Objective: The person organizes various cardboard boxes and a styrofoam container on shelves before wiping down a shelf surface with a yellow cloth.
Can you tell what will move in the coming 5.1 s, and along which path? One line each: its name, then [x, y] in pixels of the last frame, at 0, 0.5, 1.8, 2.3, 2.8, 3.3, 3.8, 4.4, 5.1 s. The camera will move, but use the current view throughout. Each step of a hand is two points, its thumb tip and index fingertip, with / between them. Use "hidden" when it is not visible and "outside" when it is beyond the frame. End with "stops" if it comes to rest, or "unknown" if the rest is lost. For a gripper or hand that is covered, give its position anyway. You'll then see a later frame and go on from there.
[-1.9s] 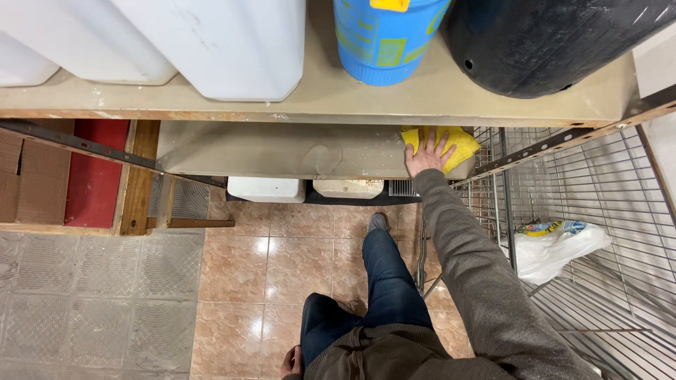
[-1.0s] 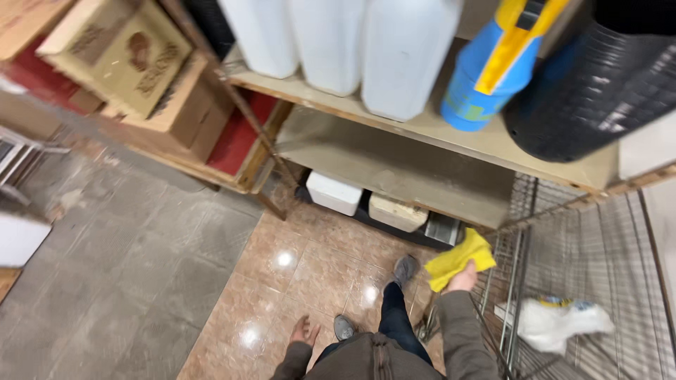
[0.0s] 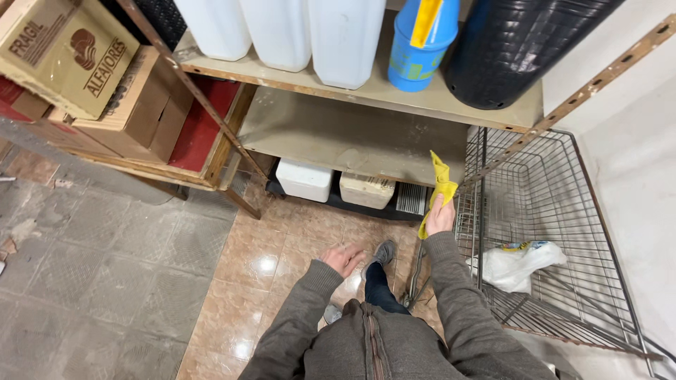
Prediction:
yellow cloth: [439, 190] [460, 181] [426, 167] [427, 168] [430, 166] [427, 161] [425, 159] [425, 162] [429, 135]
left hand: [364, 257]/[363, 250] [347, 281]/[346, 276] unknown
right hand: [443, 192]/[443, 190] [461, 186]/[459, 180] [408, 175]/[415, 168] [409, 179]/[418, 176] [411, 178]/[419, 178] [413, 171]/[421, 164] [411, 171]/[420, 162] [412, 172]/[421, 160] [411, 141]/[423, 128]

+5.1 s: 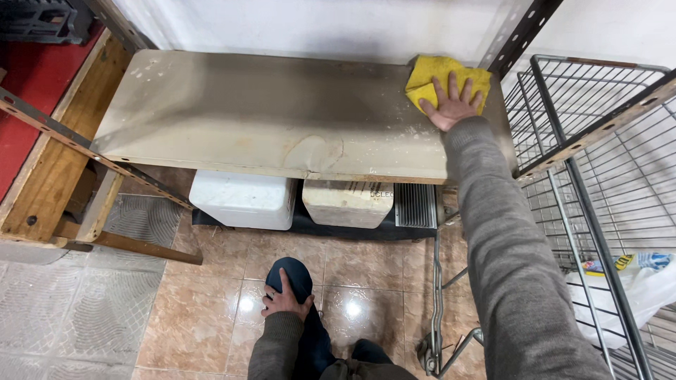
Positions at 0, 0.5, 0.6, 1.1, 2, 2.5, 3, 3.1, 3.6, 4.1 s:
yellow cloth: [448, 84] [416, 128] [452, 116] [379, 81] [355, 70] [276, 155] [395, 91] [393, 74] [243, 121] [336, 117]
left hand: [314, 299]/[280, 271] [304, 291]/[268, 267] [303, 291]/[268, 266] [314, 285]/[282, 259] [277, 303]/[238, 283] [259, 298]/[221, 279] [252, 300]/[216, 279] [253, 301]/[215, 281] [261, 295]/[228, 271] [260, 305]/[223, 281]
right hand: [417, 100]/[433, 77] [410, 152]/[403, 135] [434, 135]/[439, 120] [360, 97]/[360, 78] [334, 81]/[341, 59] [289, 173]/[271, 161] [398, 106]/[401, 94] [382, 93]/[385, 77] [248, 140]/[234, 126] [330, 137]/[328, 115]

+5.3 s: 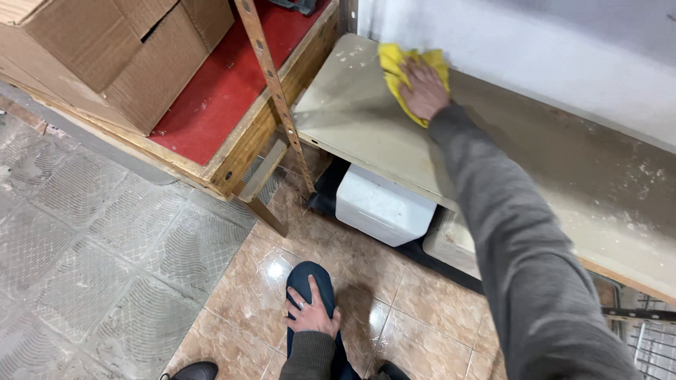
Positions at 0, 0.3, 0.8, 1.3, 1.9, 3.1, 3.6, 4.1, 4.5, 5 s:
yellow cloth: [412, 76] [341, 71] [394, 159] [652, 171] [412, 150] outside outside [648, 229] [469, 91] [350, 139]
right hand: [398, 81]/[399, 62] [321, 74]/[326, 56] [391, 177]/[376, 152] [626, 161]/[644, 141] [402, 164]/[390, 140] [668, 252]/[671, 223] [653, 161]/[670, 145] [625, 223]/[628, 199] [447, 93]/[457, 70] [339, 156]/[328, 134]

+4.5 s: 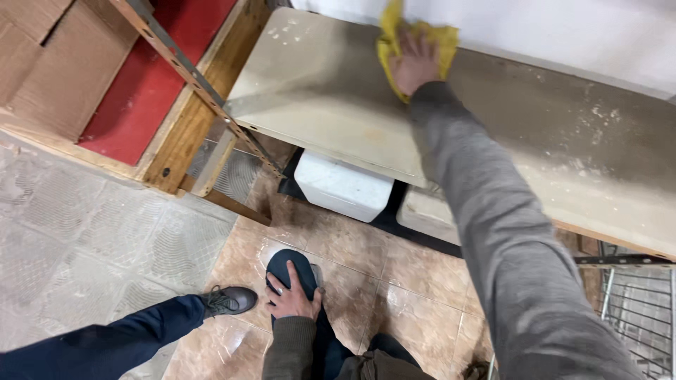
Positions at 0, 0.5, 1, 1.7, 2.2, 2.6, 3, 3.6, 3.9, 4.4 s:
yellow cloth: [416, 51] [289, 117] [556, 173] [664, 178] [657, 219] [508, 365] outside outside outside [86, 181]
left hand: [319, 291]/[287, 262] [314, 292]/[281, 265] [316, 297]/[287, 265] [319, 280]/[302, 246] [332, 324]/[317, 284] outside outside outside outside outside
right hand: [394, 55]/[401, 29] [279, 136]/[267, 114] [534, 174]/[533, 151] [640, 160]/[667, 149] [619, 208]/[642, 187] [516, 377]/[511, 371] outside outside outside [92, 164]/[106, 145]

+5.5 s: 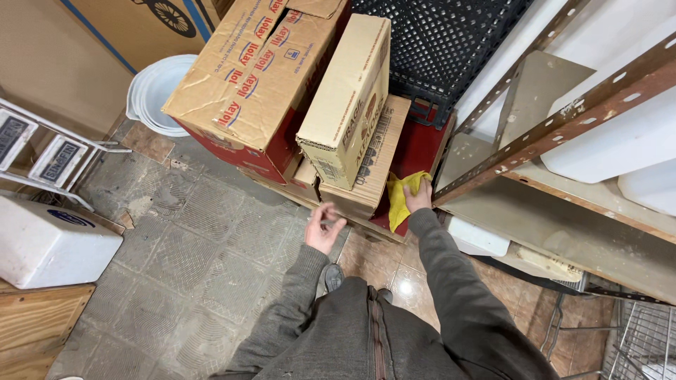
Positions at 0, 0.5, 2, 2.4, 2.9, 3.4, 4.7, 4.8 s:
narrow beige Alfajores box: [346, 100] [349, 88] outside outside outside outside outside outside
left hand: [345, 220]/[331, 203] [352, 153]/[296, 135] outside outside outside outside outside [662, 325]/[643, 304]
right hand: [405, 182]/[422, 174] [378, 147]/[382, 132] outside outside outside outside [675, 311]/[663, 306] [637, 317]/[624, 311]

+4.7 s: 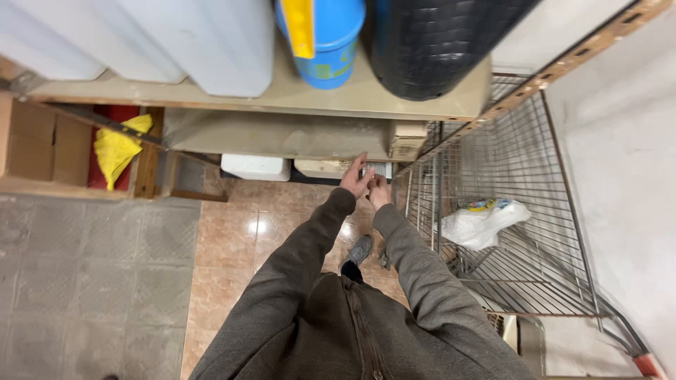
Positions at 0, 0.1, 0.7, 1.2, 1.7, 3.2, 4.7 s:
brown cardboard box with black round symbols: [40, 142] [40, 142] [40, 142] [40, 142] [15, 116] [227, 285] [355, 134]
left hand: [374, 171]/[364, 154] [346, 192]/[340, 179] [133, 322]/[139, 315] [11, 258]/[20, 250] outside [145, 358]/[155, 316] [338, 128]/[324, 118]
right hand: [369, 175]/[374, 174] [344, 192]/[348, 191] [189, 282]/[191, 281] [46, 204]/[59, 189] outside/[19, 147] [190, 375]/[215, 355] [375, 125]/[384, 125]

